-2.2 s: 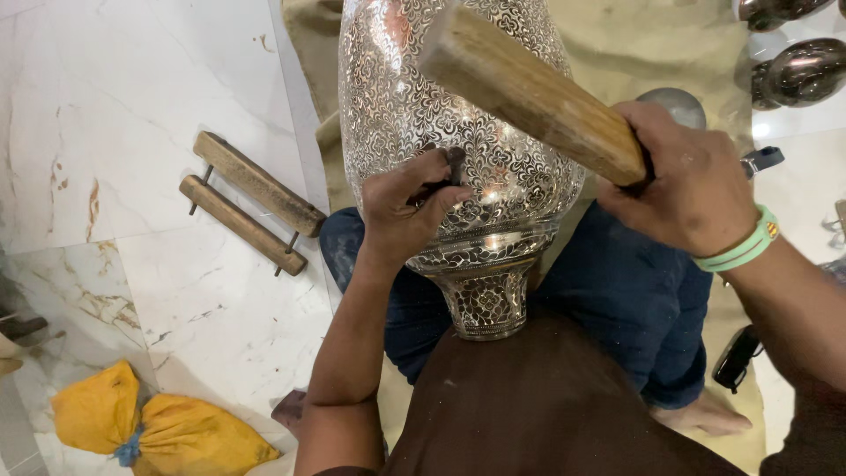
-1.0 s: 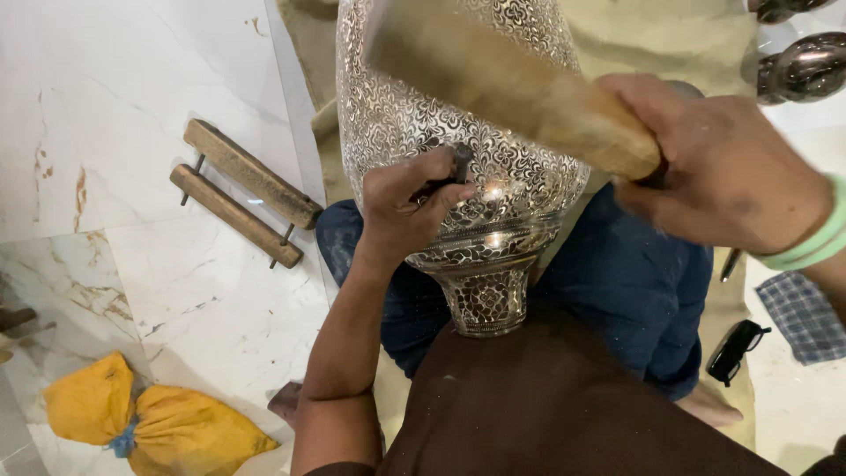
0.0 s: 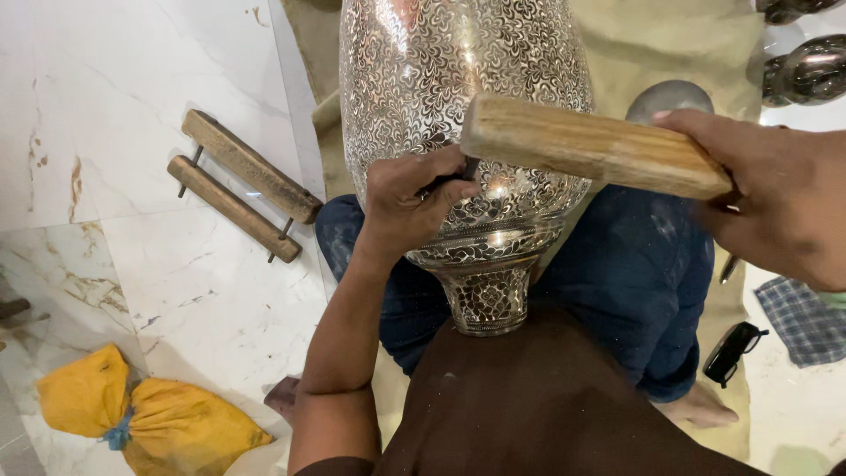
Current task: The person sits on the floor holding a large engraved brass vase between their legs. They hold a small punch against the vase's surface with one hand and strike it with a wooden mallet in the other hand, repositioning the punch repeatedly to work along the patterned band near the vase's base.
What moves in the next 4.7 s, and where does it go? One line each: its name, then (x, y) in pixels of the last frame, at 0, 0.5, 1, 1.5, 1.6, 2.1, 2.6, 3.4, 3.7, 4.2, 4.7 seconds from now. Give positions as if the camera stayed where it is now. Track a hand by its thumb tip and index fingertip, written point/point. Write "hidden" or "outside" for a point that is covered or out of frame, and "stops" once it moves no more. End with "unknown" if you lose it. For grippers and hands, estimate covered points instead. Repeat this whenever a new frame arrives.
wooden mallet stick: (621, 155) (627, 155) (634, 145) (621, 144) (694, 83) (750, 103) (589, 109) (514, 134) (539, 149) (598, 96) (599, 156)
small dark metal punch: (465, 169) (473, 159) (475, 151) (486, 150) (493, 142) (395, 144) (446, 180) stops
left hand: (479, 187)/(468, 156) (481, 183)/(472, 146) (481, 178)/(472, 142) (490, 172)/(487, 130) (490, 172)/(486, 133) (433, 168)/(415, 146) (465, 193)/(446, 173) (465, 191)/(452, 180) (465, 191)/(446, 182) (464, 190)/(449, 175) (464, 189)/(447, 173)
right hand: (698, 211)/(670, 127) (700, 216)/(668, 136) (691, 211)/(673, 125) (694, 207)/(681, 127) (665, 201)/(692, 115) (673, 194)/(738, 130) (638, 187)/(651, 112) (618, 195)/(584, 101) (644, 184)/(602, 102) (629, 179)/(644, 74) (700, 200)/(658, 122)

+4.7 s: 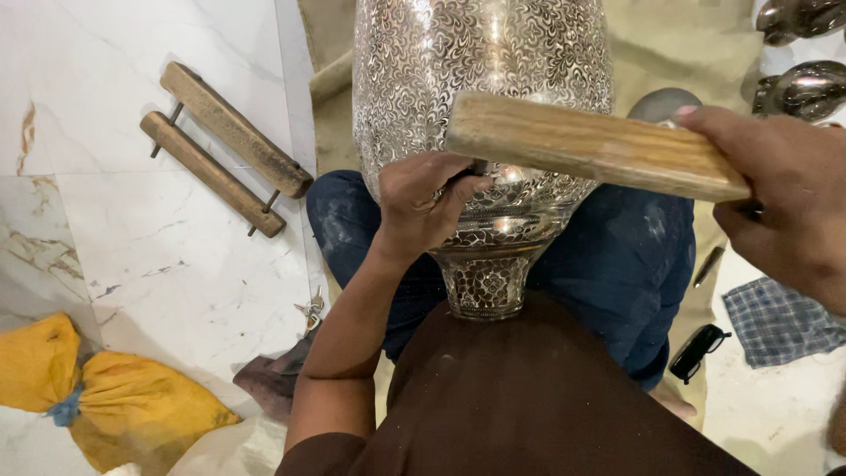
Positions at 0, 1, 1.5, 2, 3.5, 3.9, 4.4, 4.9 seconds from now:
wooden mallet stick: (621, 152) (644, 139) (638, 120) (641, 128) (588, 222) (603, 214) (590, 234) (608, 212)
small dark metal punch: (476, 168) (488, 146) (489, 147) (439, 199) hidden hidden hidden hidden
left hand: (486, 177)/(472, 160) (493, 175)/(486, 138) (491, 170)/(481, 135) (465, 200)/(445, 188) (461, 205)/(437, 178) (464, 207)/(433, 172) (464, 222)/(449, 206) (470, 215)/(464, 205)
right hand: (715, 200)/(687, 121) (735, 203)/(711, 121) (730, 179)/(708, 89) (646, 207)/(693, 126) (693, 228)/(629, 158) (709, 227)/(646, 158) (667, 260)/(611, 167) (707, 219)/(646, 157)

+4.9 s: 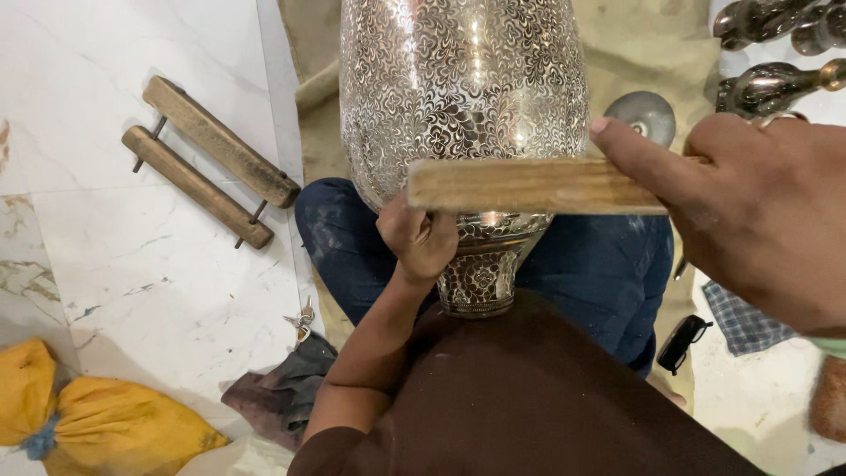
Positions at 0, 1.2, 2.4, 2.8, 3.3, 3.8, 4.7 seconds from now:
wooden mallet stick: (588, 186) (591, 159) (608, 149) (580, 201) (543, 240) (540, 270) (583, 237)
small dark metal punch: hidden (434, 197) (433, 213) (435, 231) (440, 222) (446, 213) hidden
left hand: (458, 199)/(451, 188) (460, 182)/(444, 172) (456, 209)/(426, 202) (458, 206)/(432, 198) (450, 242)/(423, 204) (458, 232)/(432, 198) (474, 241)/(451, 216)
right hand: (679, 186)/(619, 131) (681, 150)/(620, 92) (627, 200)/(642, 141) (626, 219)/(601, 153) (634, 230)/(560, 185) (616, 254)/(544, 212) (655, 245)/(576, 203)

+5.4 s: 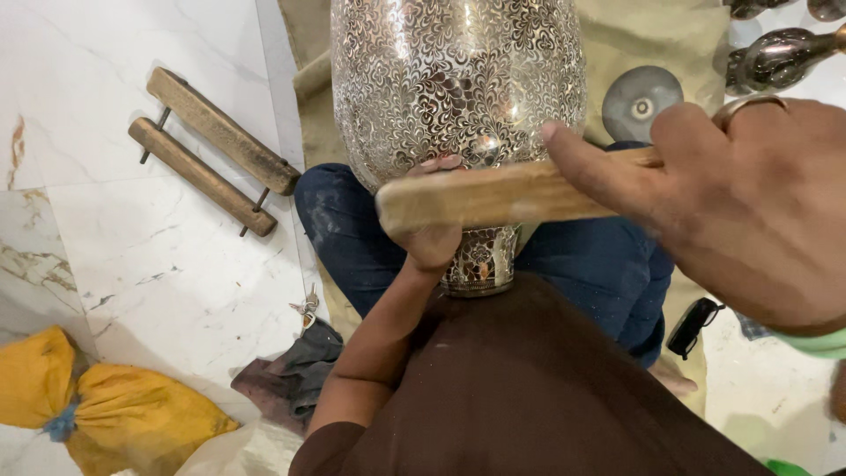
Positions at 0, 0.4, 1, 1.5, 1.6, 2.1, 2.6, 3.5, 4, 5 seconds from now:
wooden mallet stick: (568, 188) (535, 184) (548, 165) (695, 126) (661, 167) (674, 146) (648, 78) (736, 48) (624, 92) (592, 122)
small dark metal punch: hidden hidden hidden (365, 108) (378, 82) (470, 21) (485, 22) (487, 31) stops
left hand: (402, 213)/(430, 161) (451, 177)/(432, 152) (449, 177)/(413, 166) (391, 126)/(363, 98) (406, 104)/(377, 70) (463, 62)/(476, 2) (468, 68)/(487, 24) (471, 66)/(490, 25) (474, 64)/(493, 24) (471, 72)/(495, 28)
right hand: (641, 188)/(565, 147) (610, 192)/(532, 115) (567, 162)/(493, 108) (623, 172)/(661, 149) (601, 193)/(642, 166) (600, 184)/(640, 159) (593, 147)/(631, 103) (604, 142)/(649, 79) (602, 172)/(648, 82) (598, 183)/(669, 88)

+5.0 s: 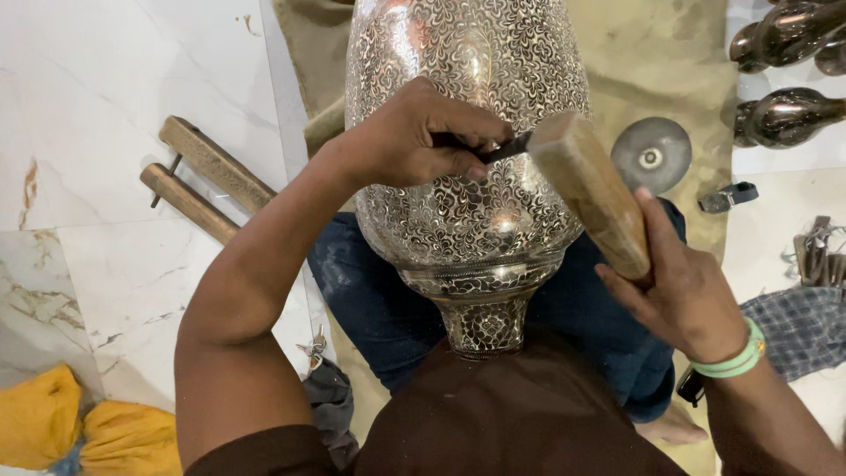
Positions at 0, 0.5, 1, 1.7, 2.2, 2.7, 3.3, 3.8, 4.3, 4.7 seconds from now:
wooden mallet stick: (601, 212) (639, 211) (732, 202) (639, 221) (741, 239) (696, 215) (708, 218) (624, 227) (606, 233) (614, 233)
small dark metal punch: (504, 149) (507, 153) (503, 144) (508, 144) (520, 166) (523, 165) (526, 165) (525, 168) stops
left hand: (486, 180)/(510, 145) (480, 181)/(497, 153) (485, 177)/(497, 143) (494, 182)/(515, 141) (495, 190)/(528, 155) (497, 192)/(529, 154) (497, 190)/(528, 155) (495, 191)/(526, 156) (499, 189)/(526, 163) (494, 189)/(521, 165)
right hand: (609, 270)/(677, 188) (597, 270)/(661, 203) (613, 264)/(650, 228) (597, 278)/(639, 219) (619, 269)/(676, 229) (615, 274)/(658, 232) (615, 285)/(682, 221) (598, 290)/(653, 234) (598, 288)/(657, 239) (587, 292)/(639, 234)

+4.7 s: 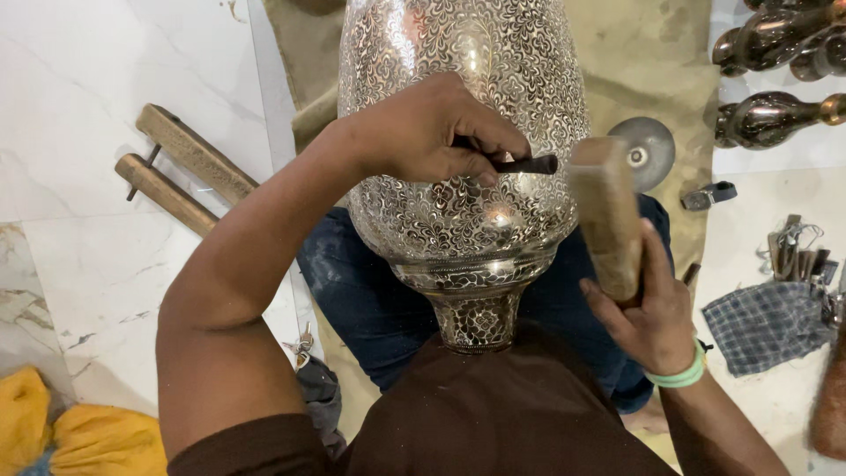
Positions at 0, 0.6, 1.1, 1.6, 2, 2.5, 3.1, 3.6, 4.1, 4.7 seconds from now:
wooden mallet stick: (609, 227) (689, 238) (646, 237) (639, 227) (664, 218) (737, 245) (707, 248) (640, 242) (625, 247) (607, 249)
small dark metal punch: (525, 165) (524, 169) (522, 139) (535, 174) (537, 173) (539, 173) (540, 173) (540, 176) (540, 179) (537, 183)
left hand: (496, 181)/(524, 157) (493, 184)/(523, 161) (500, 182)/(524, 146) (506, 193)/(546, 161) (507, 195)/(537, 168) (515, 193)/(543, 163) (513, 194)/(543, 165) (511, 194)/(544, 170) (508, 193)/(541, 173) (503, 196)/(535, 176)
right hand: (581, 286)/(633, 228) (598, 276)/(635, 240) (594, 284)/(637, 241) (586, 260)/(622, 234) (607, 270)/(666, 222) (625, 282)/(678, 247) (605, 287)/(656, 255) (597, 297)/(650, 254) (599, 295)/(661, 253) (581, 303)/(622, 258)

